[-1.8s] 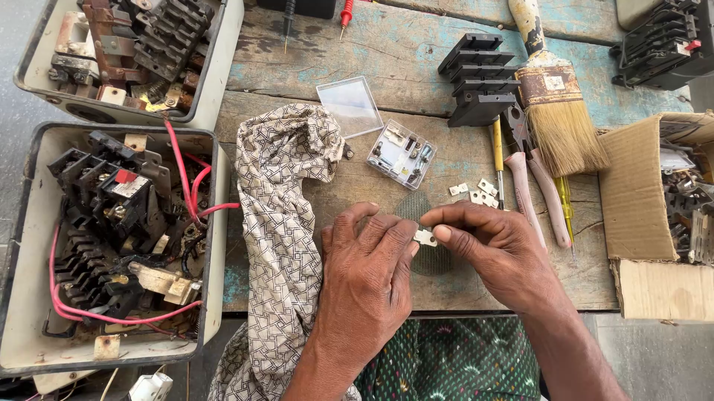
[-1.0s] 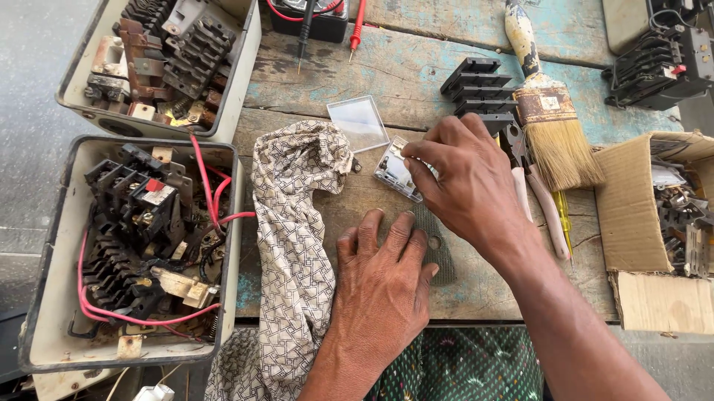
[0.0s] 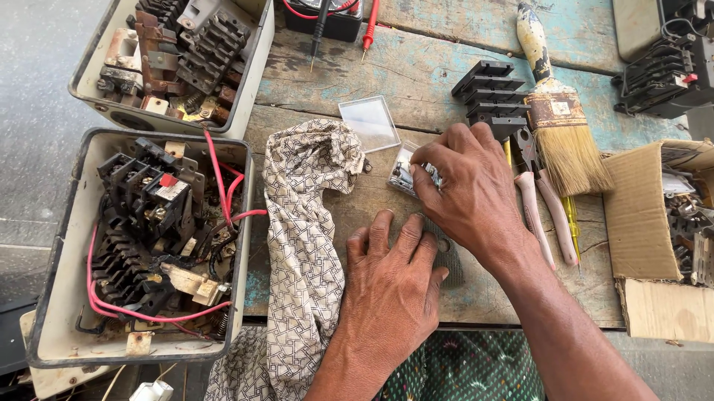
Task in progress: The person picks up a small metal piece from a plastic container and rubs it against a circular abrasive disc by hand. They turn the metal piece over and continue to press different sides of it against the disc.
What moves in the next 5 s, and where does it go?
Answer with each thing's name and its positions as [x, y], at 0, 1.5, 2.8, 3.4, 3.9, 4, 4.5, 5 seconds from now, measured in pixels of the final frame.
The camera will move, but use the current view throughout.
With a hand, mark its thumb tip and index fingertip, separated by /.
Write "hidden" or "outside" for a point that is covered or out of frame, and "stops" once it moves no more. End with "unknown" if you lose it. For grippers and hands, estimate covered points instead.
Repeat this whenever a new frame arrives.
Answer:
small metal contact piece: hidden [431, 150] [433, 158] [447, 252] hidden hidden hidden hidden
left hand: [442, 281]/[429, 239] [442, 281]/[434, 246] [443, 278]/[430, 237] [438, 275]/[432, 228] [421, 280]/[423, 229] [424, 278]/[423, 227] [429, 281]/[422, 226] [432, 285]/[424, 224]
right hand: [413, 170]/[418, 163] [440, 156]/[444, 164] [451, 163]/[450, 161] [461, 242]/[458, 227] [451, 274]/[443, 250] [451, 274]/[446, 250] [453, 287]/[444, 272] [455, 279]/[447, 268]

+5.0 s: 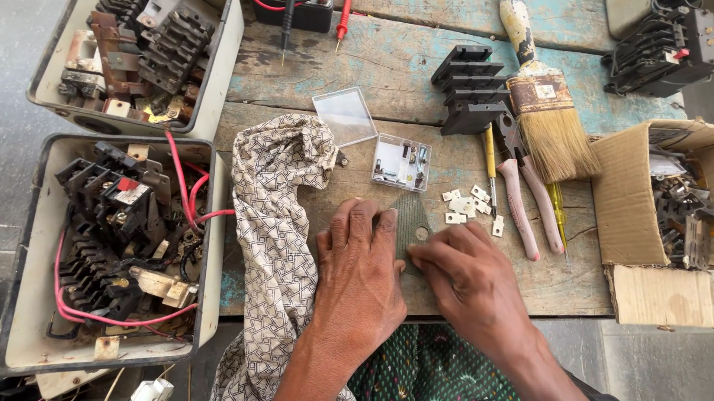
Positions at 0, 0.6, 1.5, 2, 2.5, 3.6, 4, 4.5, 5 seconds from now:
dark green abrasive disc piece with yellow label: [415, 228] [415, 228] [415, 228] [415, 228] [415, 228] [417, 255] [415, 266] [439, 248] [408, 242]
small metal contact piece: hidden hidden hidden [424, 247] [398, 244] [376, 228] [370, 228] [377, 227] [377, 235]
left hand: [402, 272]/[388, 212] [401, 272]/[387, 213] [401, 272]/[386, 213] [399, 268]/[395, 216] [399, 258]/[392, 244] [374, 237]/[379, 223] [368, 237]/[374, 219] [373, 236]/[380, 227] [372, 234]/[383, 236]
right hand: [423, 264]/[415, 254] [412, 238]/[401, 227] [411, 243]/[402, 230] [432, 253]/[429, 240] [410, 252]/[404, 238] [406, 276]/[430, 215] [402, 283]/[432, 246] [440, 244]/[428, 227] [379, 267]/[404, 198]

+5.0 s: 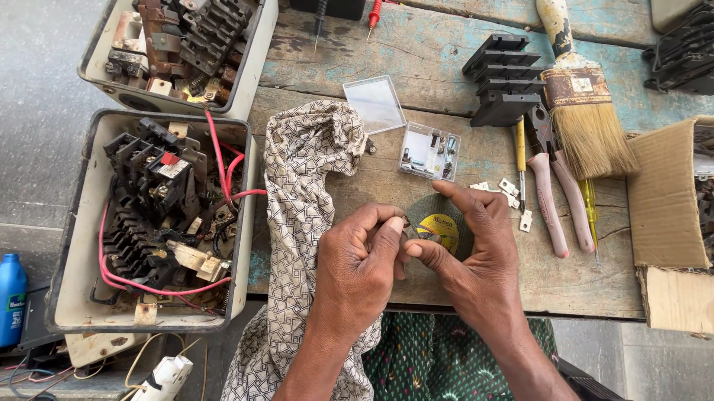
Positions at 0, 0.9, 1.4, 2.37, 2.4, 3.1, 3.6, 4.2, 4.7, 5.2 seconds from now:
dark green abrasive disc piece with yellow label: [437, 229] [433, 233] [421, 212] [433, 232] [431, 224] [442, 242] [418, 245] [417, 215] [430, 233] [418, 253]
left hand: [400, 221]/[411, 223] [399, 218]/[409, 226] [394, 219]/[405, 227] [395, 223]/[404, 233] [396, 223]/[404, 234] [391, 218]/[402, 228] stops
right hand: [405, 254]/[435, 186] [410, 241]/[429, 193] [406, 222]/[425, 177] [411, 233]/[429, 188] [411, 228]/[428, 183] [424, 241]/[446, 196] [405, 244]/[423, 199] [405, 215]/[424, 172] [417, 224]/[439, 183] [410, 243]/[428, 201]

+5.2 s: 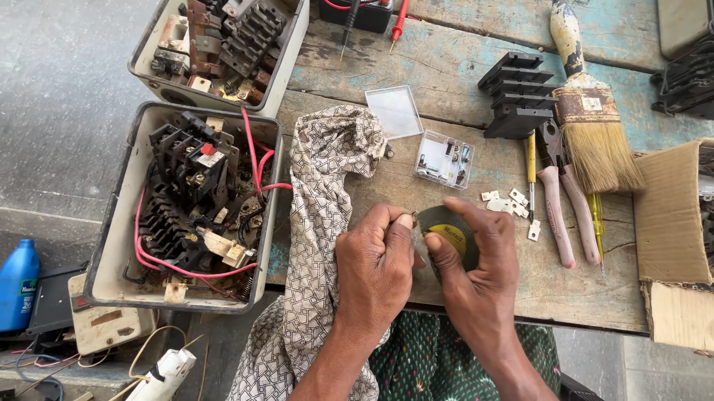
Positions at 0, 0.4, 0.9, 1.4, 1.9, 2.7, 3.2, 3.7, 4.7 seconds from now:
dark green abrasive disc piece with yellow label: [447, 237] [449, 234] [441, 236] [435, 216] [440, 228] [444, 245] [440, 222] [469, 225] [441, 224]
left hand: [407, 218]/[416, 228] [405, 219]/[413, 227] [407, 220]/[414, 226] [408, 221]/[412, 224] [405, 218]/[409, 221] [407, 219]/[415, 227] [410, 221]/[419, 227] [409, 218]/[422, 224] [406, 213]/[418, 212]
right hand: [427, 241]/[447, 202] [429, 238]/[447, 199] [422, 239]/[437, 201] [418, 222]/[435, 185] [420, 234]/[436, 195] [424, 245]/[442, 208] [424, 226]/[442, 190] [457, 227]/[460, 212] [427, 230]/[435, 213]

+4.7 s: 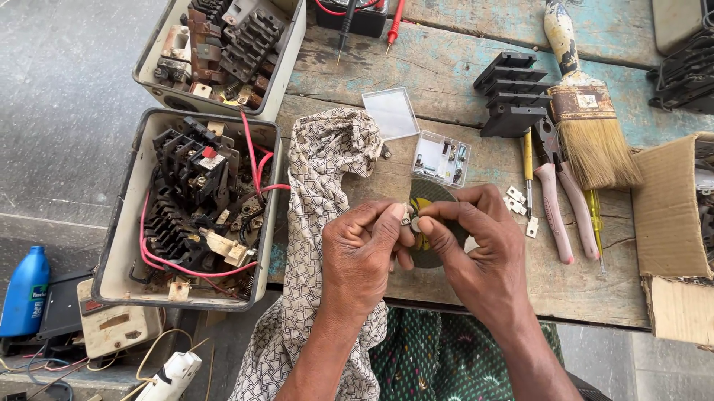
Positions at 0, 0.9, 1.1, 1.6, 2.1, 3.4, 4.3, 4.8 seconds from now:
dark green abrasive disc piece with yellow label: [433, 221] [455, 216] [443, 231] [440, 230] [434, 213] [431, 215] [434, 218] [427, 226]
left hand: [398, 210]/[410, 209] [404, 218]/[415, 230] [403, 216]/[414, 231] [409, 220]/[415, 234] [406, 219]/[410, 239] [401, 222]/[408, 232] [401, 221]/[405, 234] [395, 214]/[402, 236]
right hand: [420, 226]/[427, 210] [462, 212]/[484, 173] [447, 223]/[447, 185] [423, 231]/[434, 191] [418, 213]/[428, 176] [418, 215]/[426, 177] [420, 217]/[431, 178] [413, 228]/[424, 188]

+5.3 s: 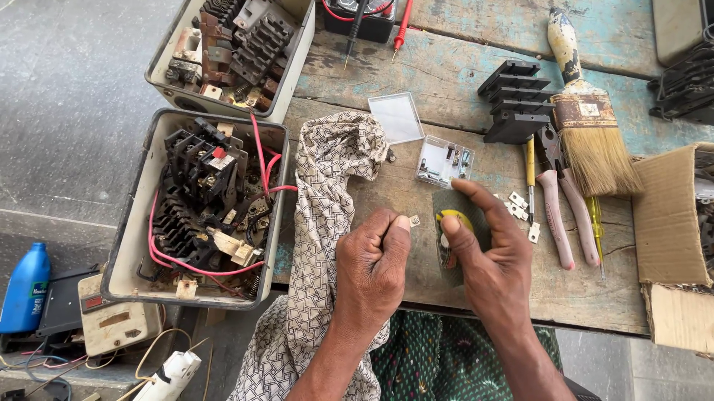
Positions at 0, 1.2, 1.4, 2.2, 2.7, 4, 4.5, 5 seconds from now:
dark green abrasive disc piece with yellow label: [459, 229] [436, 236] [471, 239] [437, 240] [432, 223] [441, 229] [442, 242] [452, 251]
right hand: [444, 223]/[456, 186] [423, 238]/[429, 198] [460, 235]/[468, 197] [424, 241]/[431, 202] [420, 225]/[427, 189] [433, 228]/[435, 193] [432, 230]/[434, 196] [443, 237]/[437, 204]

